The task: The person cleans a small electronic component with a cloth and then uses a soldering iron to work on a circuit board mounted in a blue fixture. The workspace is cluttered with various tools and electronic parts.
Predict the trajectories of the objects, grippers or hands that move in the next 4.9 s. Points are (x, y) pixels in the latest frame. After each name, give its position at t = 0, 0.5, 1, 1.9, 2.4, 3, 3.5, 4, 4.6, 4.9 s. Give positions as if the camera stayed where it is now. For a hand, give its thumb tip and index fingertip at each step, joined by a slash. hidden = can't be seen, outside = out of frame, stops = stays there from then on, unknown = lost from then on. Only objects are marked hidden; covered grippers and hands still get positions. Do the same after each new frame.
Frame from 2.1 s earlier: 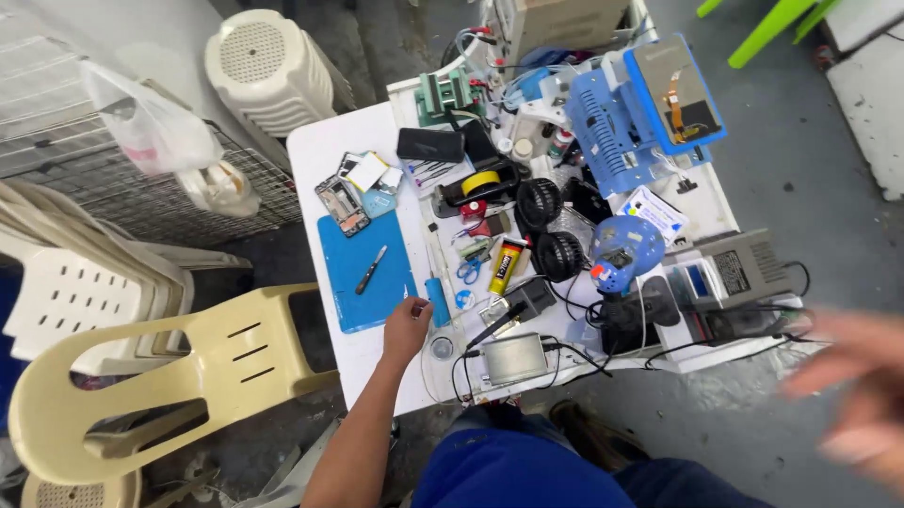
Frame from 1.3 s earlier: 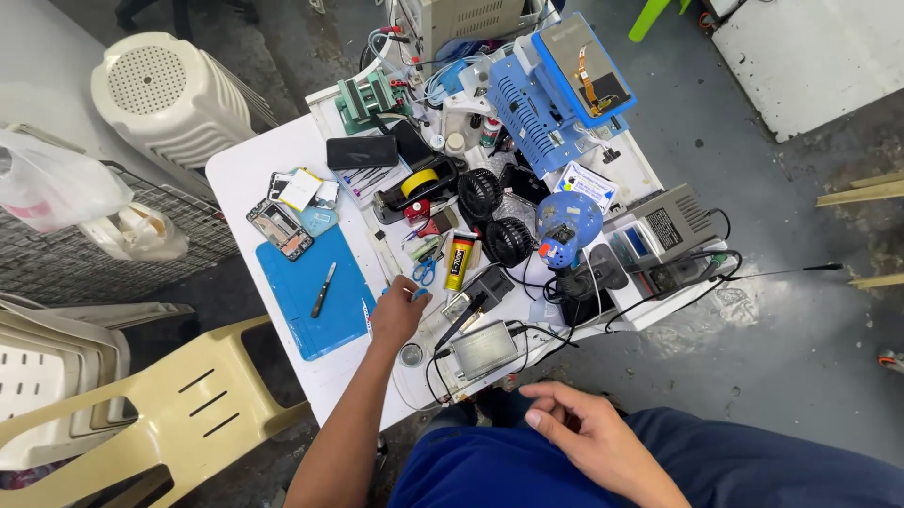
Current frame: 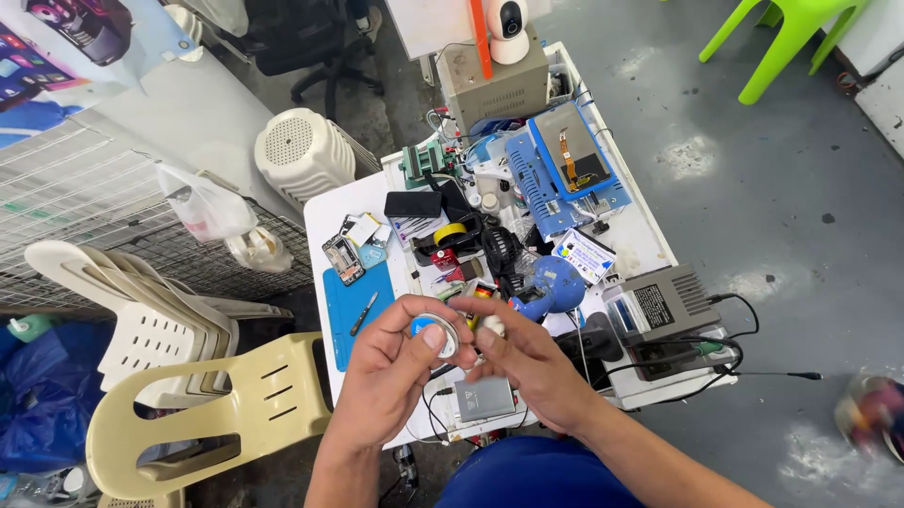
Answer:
small wire spool with blue label: (434, 336) (461, 332) (501, 340) (552, 366) (528, 387) (495, 400) (481, 396) (490, 401) (530, 411) (578, 443)
left hand: (437, 330)/(453, 321) (475, 332)/(481, 319) (501, 342)/(503, 331) (564, 371)/(559, 336) (531, 389)/(539, 363) (475, 397)/(485, 393) (472, 396)/(460, 392) (485, 397)/(467, 384) (528, 410)/(518, 385) (583, 448)/(592, 407)
right hand: (483, 335)/(455, 315) (584, 330)/(559, 310) (815, 312)/(778, 298) (836, 355)/(823, 341) (579, 404)/(556, 336) (629, 396)/(612, 396) (632, 430)/(608, 432) (641, 434)/(611, 440) (648, 369)/(615, 386) (636, 328)/(613, 345)

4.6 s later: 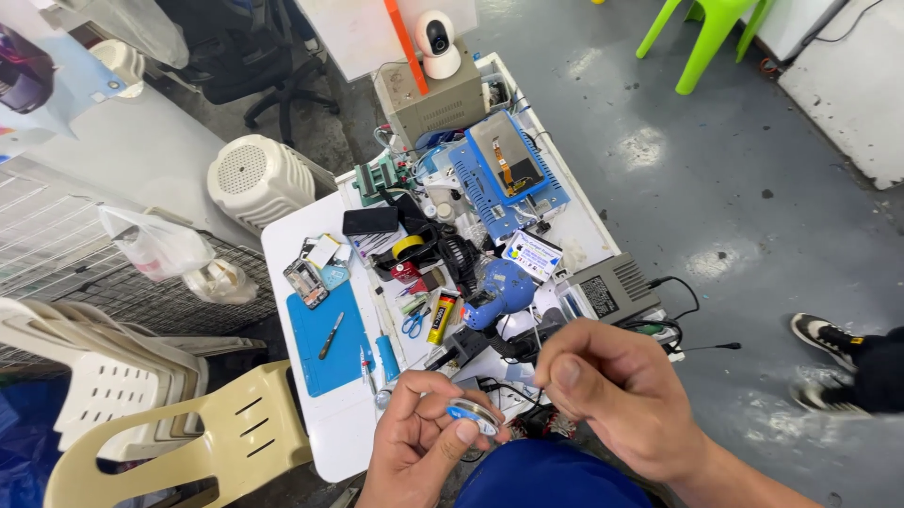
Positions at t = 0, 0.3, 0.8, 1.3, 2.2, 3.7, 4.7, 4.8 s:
small wire spool with blue label: (473, 416) (518, 441) (549, 454) (493, 415) (431, 405) (525, 334) (612, 281) (620, 284)
left hand: (470, 416)/(461, 392) (521, 446)/(529, 405) (547, 454)/(574, 415) (490, 427)/(497, 384) (432, 415)/(417, 399) (537, 339)/(538, 313) (623, 274)/(612, 260) (632, 277)/(622, 260)
right hand: (562, 365)/(541, 383) (556, 326)/(539, 344) (545, 329)/(514, 331) (600, 298)/(586, 222) (497, 413)/(485, 382) (611, 304)/(595, 302) (898, 101)/(885, 100) (903, 97)/(873, 91)

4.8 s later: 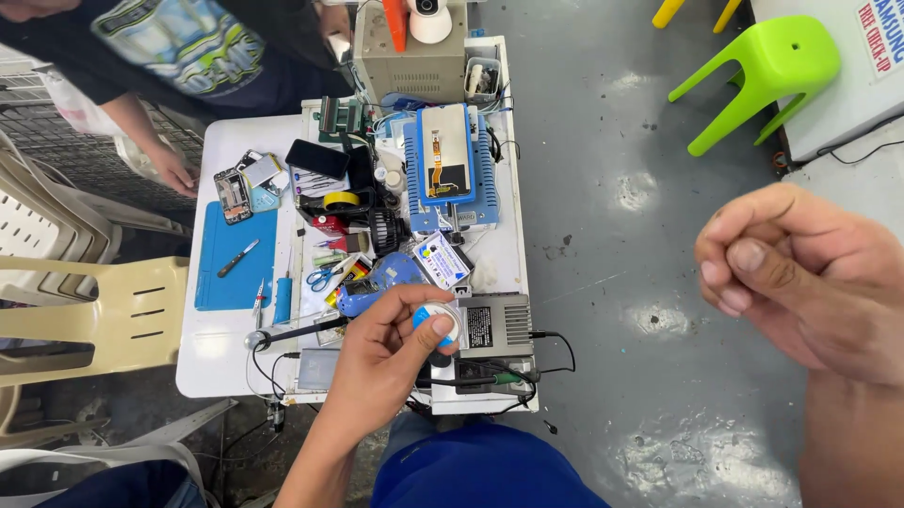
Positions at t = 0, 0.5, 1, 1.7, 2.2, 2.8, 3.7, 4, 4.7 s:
small wire spool with blue label: (435, 325) (490, 360) (504, 366) (403, 342) (421, 365) (423, 373) (334, 281) (296, 256) hidden
left hand: (445, 323)/(453, 301) (494, 363)/(501, 336) (514, 367)/(529, 334) (406, 352)/(426, 290) (427, 359)/(445, 349) (437, 372)/(441, 362) (358, 282)/(366, 289) (316, 257)/(330, 260) (346, 376)/(315, 363)
right hand: (739, 256)/(718, 238) (697, 224)/(671, 222) (602, 279)/(563, 283) (506, 460)/outside (584, 436)/(573, 445) (621, 369)/(599, 361) (516, 308)/(504, 332) (484, 276)/(476, 294) (370, 413)/(385, 419)

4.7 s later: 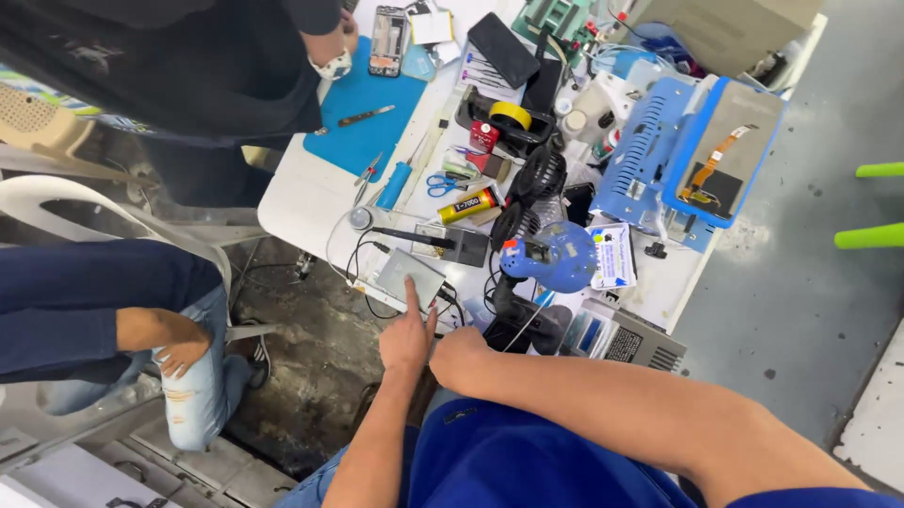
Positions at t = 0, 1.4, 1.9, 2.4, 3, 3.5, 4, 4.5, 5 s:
small wire spool with blue label: hidden (507, 282) (648, 194) (633, 208) (633, 210) (610, 196) (617, 196) (645, 160) (662, 91)
left hand: (434, 310)/(407, 279) (540, 290)/(533, 299) (690, 201)/(664, 210) (671, 213)/(653, 221) (680, 210)/(658, 222) (655, 199)/(639, 199) (665, 197)/(649, 205) (686, 152)/(678, 170) (703, 68)/(695, 93)
right hand: (442, 358)/(456, 374) (680, 364)/(661, 379) (772, 195)/(755, 165) (770, 182)/(761, 152) (757, 168)/(766, 135) (740, 167)/(722, 141) (761, 164)/(748, 132) (855, 152)/(822, 165) (851, 58)/(827, 87)

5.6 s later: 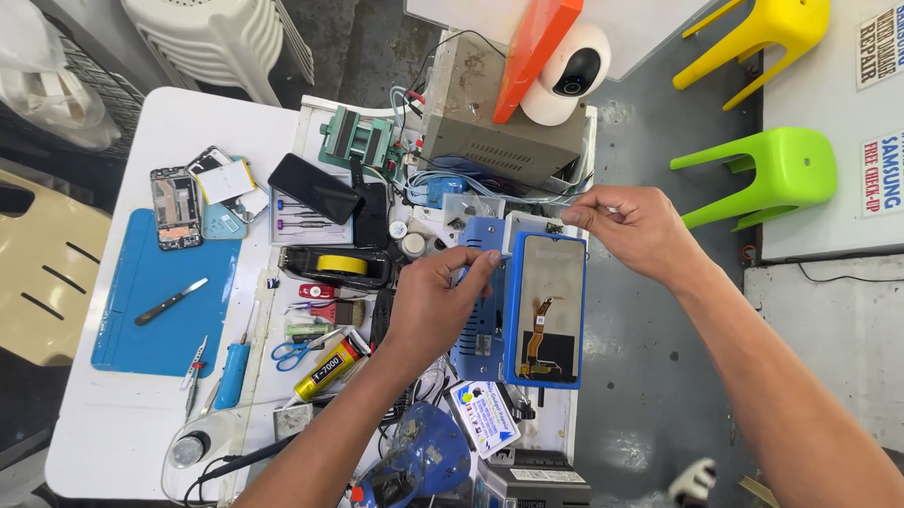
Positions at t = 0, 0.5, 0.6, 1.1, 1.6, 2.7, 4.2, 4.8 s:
small wire spool with blue label: (460, 275) hidden hidden hidden hidden (419, 374) outside outside
left hand: (488, 249)/(498, 270) (491, 249)/(499, 265) (490, 249)/(498, 265) (491, 247)/(501, 269) (479, 262)/(489, 292) (432, 383)/(440, 317) outside outside
right hand: (562, 202)/(568, 217) (568, 199)/(569, 215) (568, 199)/(570, 216) (568, 202)/(571, 216) (585, 191)/(589, 204) (656, 308)/(619, 223) outside outside

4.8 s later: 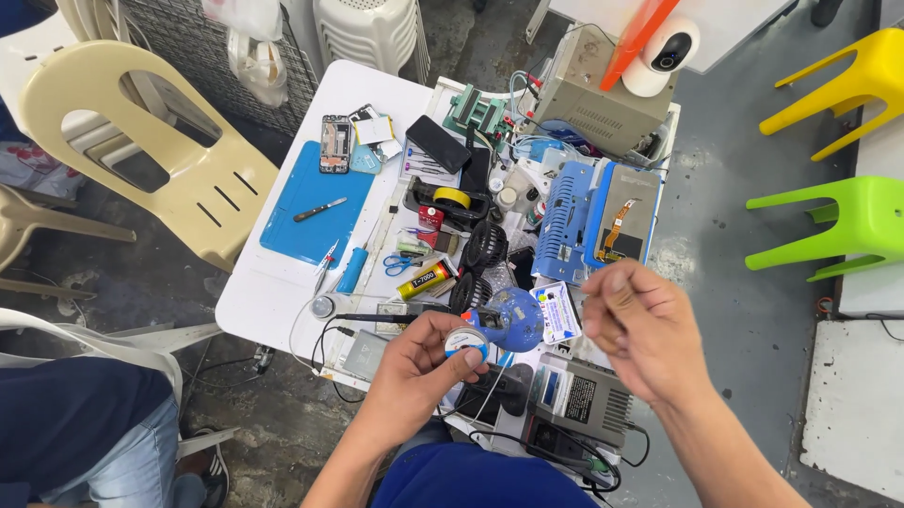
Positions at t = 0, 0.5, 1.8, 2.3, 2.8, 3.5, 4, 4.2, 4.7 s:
small wire spool with blue label: (466, 347) (429, 346) (454, 354) (454, 353) (449, 389) (496, 469) outside outside outside
left hand: (473, 354)/(469, 333) (435, 347)/(454, 330) (439, 358)/(469, 337) (442, 363)/(469, 336) (458, 390)/(491, 346) (521, 478)/(528, 455) outside outside/(598, 497) outside
right hand: (609, 280)/(585, 291) (677, 327)/(645, 322) unknown

